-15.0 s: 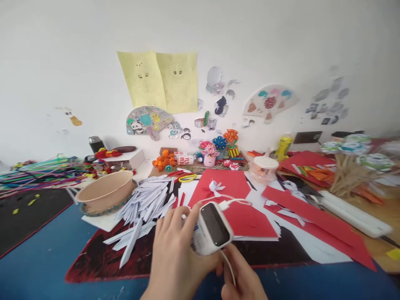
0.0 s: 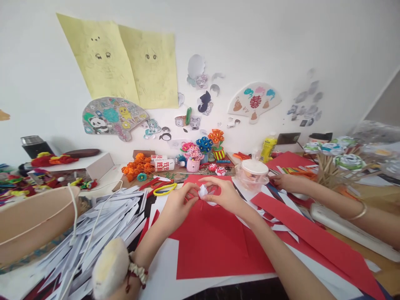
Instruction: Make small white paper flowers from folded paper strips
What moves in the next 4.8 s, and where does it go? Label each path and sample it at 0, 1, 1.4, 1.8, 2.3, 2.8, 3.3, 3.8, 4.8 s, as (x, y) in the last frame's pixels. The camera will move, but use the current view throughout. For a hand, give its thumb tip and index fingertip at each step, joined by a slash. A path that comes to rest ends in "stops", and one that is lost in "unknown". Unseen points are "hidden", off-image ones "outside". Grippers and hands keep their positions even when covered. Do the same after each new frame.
white folded paper flower: (203, 193) (205, 200) (207, 202) (207, 202) (206, 202) (206, 200) (205, 203) (204, 198) (205, 199)
left hand: (197, 199)/(200, 194) (202, 206)/(196, 210) (198, 209)/(198, 218) (199, 211)/(199, 221) (199, 210)/(200, 217) (199, 209)/(200, 216) (194, 213)/(198, 209) (203, 210)/(201, 213) (202, 209)/(205, 213)
right hand: (202, 198)/(200, 182) (204, 195)/(206, 198) (206, 195)/(207, 197) (207, 194)/(209, 198) (206, 207)/(199, 189) (208, 205)/(199, 195) (218, 201)/(213, 202) (210, 206)/(210, 207) (217, 208)/(210, 214)

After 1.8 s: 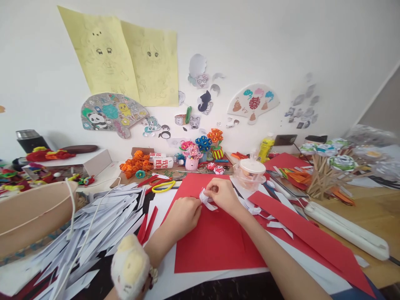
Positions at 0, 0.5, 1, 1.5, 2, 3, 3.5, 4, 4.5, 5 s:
left hand: (197, 208)/(197, 217) (197, 207)/(198, 214) (197, 206)/(198, 213) (192, 209)/(196, 206) (201, 206)/(199, 210) (200, 205)/(203, 210) (200, 203)/(201, 208) (205, 211)/(202, 216) (207, 216)/(205, 224) (208, 216)/(205, 225)
right hand: (205, 192)/(207, 195) (204, 204)/(197, 186) (206, 202)/(198, 192) (216, 199)/(212, 199) (209, 203)/(208, 204) (215, 205)/(208, 211) (205, 208)/(207, 209) (207, 201)/(209, 204) (213, 196)/(214, 198) (214, 191)/(215, 194)

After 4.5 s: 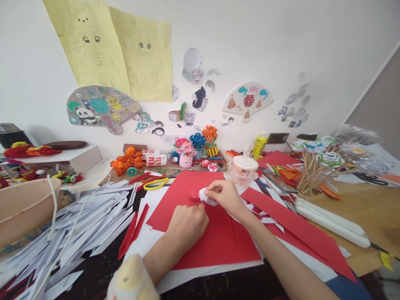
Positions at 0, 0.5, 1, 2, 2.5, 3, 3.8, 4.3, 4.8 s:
white folded paper flower: (205, 195) (205, 195) (207, 198) (195, 196) (195, 192) (194, 191) stops
left hand: (199, 213)/(197, 221) (200, 213)/(197, 222) (205, 211)/(198, 218) (183, 204)/(182, 198) (188, 202)/(190, 207) (190, 203)/(191, 207) (191, 198)/(195, 196) (191, 198)/(194, 198) (192, 199)/(195, 201)
right hand: (205, 193)/(206, 195) (207, 188)/(207, 191) (208, 190)/(210, 192) (205, 211)/(204, 206) (201, 205)/(198, 206) (201, 203)/(198, 204) (200, 196)/(196, 197) stops

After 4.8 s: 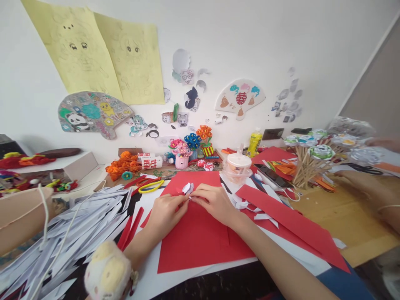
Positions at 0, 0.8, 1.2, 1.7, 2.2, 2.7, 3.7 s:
left hand: (186, 200)/(189, 202) (186, 201)/(188, 203) (187, 203)/(190, 202) (186, 203)/(189, 202) (186, 203)/(187, 205) (185, 204)/(185, 210) (185, 206)/(184, 213)
right hand: (193, 198)/(189, 198) (194, 198)/(191, 199) (195, 198)/(194, 203) (195, 199)/(192, 202) (195, 199)/(193, 202) (194, 202)/(193, 207) (193, 203)/(195, 209)

